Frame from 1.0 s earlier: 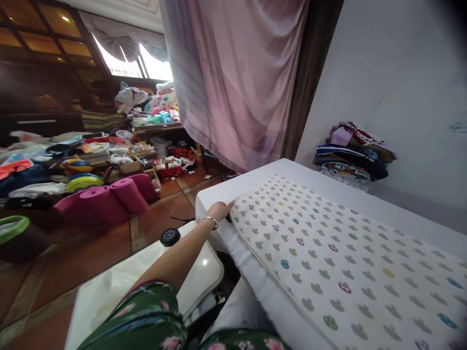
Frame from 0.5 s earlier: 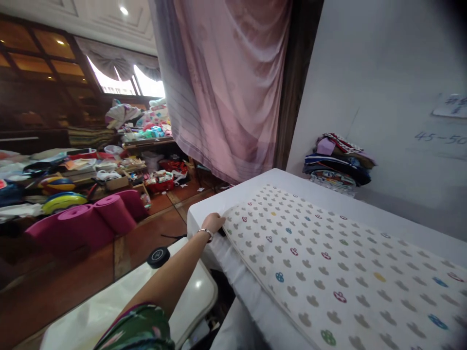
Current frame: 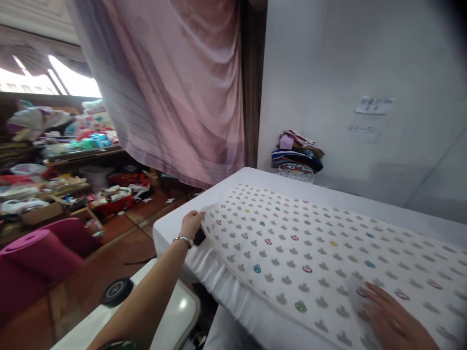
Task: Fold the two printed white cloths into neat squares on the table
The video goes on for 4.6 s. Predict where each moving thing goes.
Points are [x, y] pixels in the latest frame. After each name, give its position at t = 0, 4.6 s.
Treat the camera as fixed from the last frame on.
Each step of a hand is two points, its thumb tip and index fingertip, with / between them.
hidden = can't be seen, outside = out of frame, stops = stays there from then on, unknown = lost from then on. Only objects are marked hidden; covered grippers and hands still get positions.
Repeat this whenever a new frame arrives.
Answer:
white mushroom-print cloth: [332, 255] outside
left hand: [205, 213]/[204, 218] [379, 325]/[357, 298]

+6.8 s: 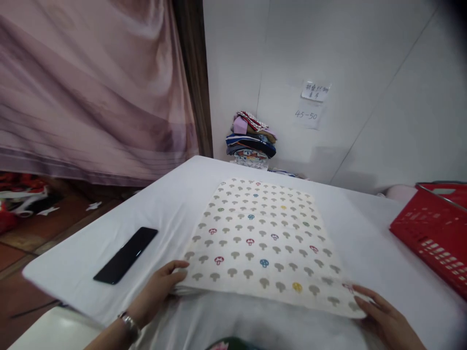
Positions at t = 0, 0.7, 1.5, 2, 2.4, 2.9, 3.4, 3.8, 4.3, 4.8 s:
white mushroom-print cloth: [266, 231] [274, 156] [267, 224] [269, 225] [266, 222] [267, 218] [266, 222] [266, 222] [267, 222] [265, 218]
left hand: [191, 269]/[190, 264] [220, 96]/[223, 100] [196, 241]/[195, 237] [207, 265]/[207, 249] [231, 271]/[235, 266] [235, 253]/[234, 252] [235, 264]/[237, 261] [234, 262]/[236, 259] [231, 259]/[236, 256] [230, 248]/[232, 251]

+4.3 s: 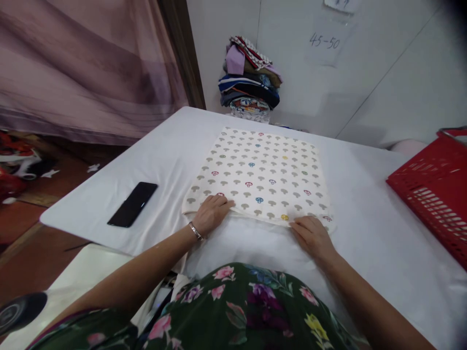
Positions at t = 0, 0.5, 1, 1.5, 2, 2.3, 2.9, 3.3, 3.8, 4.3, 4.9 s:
white mushroom-print cloth: [263, 174] [262, 170] [262, 174] [262, 173] [262, 173] [262, 172] [262, 174] [262, 175] [263, 171] [265, 158] [263, 174]
left hand: [229, 207]/[233, 204] [227, 198]/[229, 200] [226, 211]/[231, 210] [226, 213]/[230, 210] [225, 204]/[230, 203] [224, 199]/[229, 198] [220, 215]/[225, 209] [212, 212]/[220, 208] [206, 193]/[211, 193] [205, 172]/[212, 173] [202, 212]/[209, 211]
right hand: [296, 227]/[289, 224] [300, 211]/[293, 209] [296, 228]/[288, 222] [300, 230]/[289, 220] [302, 220]/[292, 213] [299, 216]/[292, 210] [301, 230]/[292, 221] [309, 230]/[294, 219] [320, 215]/[308, 209] [340, 196]/[327, 192] [326, 231]/[314, 225]

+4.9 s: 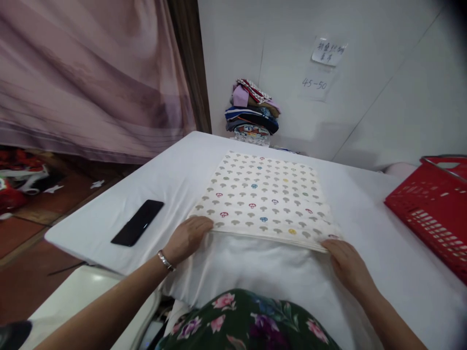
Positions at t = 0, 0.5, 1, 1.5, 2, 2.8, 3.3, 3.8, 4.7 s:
white mushroom-print cloth: [267, 194] [264, 197] [262, 196] [264, 198] [267, 198] [261, 198] [261, 200] stops
left hand: [207, 231]/[215, 231] [203, 239]/[214, 232] [206, 239]/[214, 231] [205, 240]/[215, 234] [206, 226]/[206, 218] [210, 206]/[206, 196] [220, 204]/[218, 191] [219, 206]/[218, 192] unknown
right hand: [332, 255]/[319, 248] [328, 260]/[315, 250] [349, 248]/[345, 247] [335, 240]/[341, 246] [334, 240]/[335, 245] [320, 227]/[323, 215] [314, 191]/[313, 187] [306, 173]/[309, 174] [297, 176]/[296, 173]

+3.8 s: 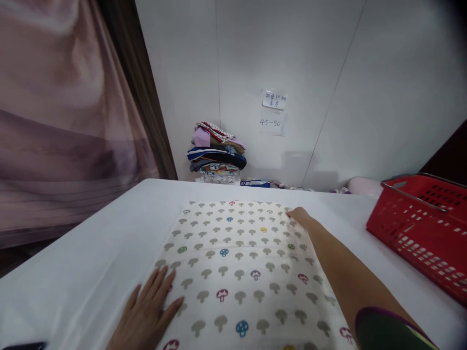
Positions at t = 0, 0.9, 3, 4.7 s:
right hand: [286, 212]/[289, 212] [278, 221]/[276, 217] unknown

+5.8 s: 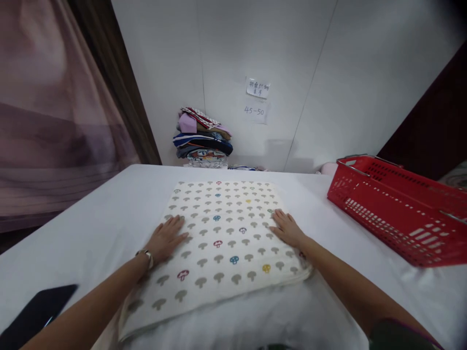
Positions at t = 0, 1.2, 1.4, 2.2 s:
white mushroom-print cloth: [225, 230] [230, 237] [233, 237] [234, 237]
left hand: [183, 237]/[183, 222] [170, 331]/[185, 306] [207, 319]/[216, 300] [222, 296]/[233, 294]
right hand: [272, 230]/[272, 216] [309, 283]/[296, 272] [294, 283]/[281, 274] [276, 287]/[267, 275]

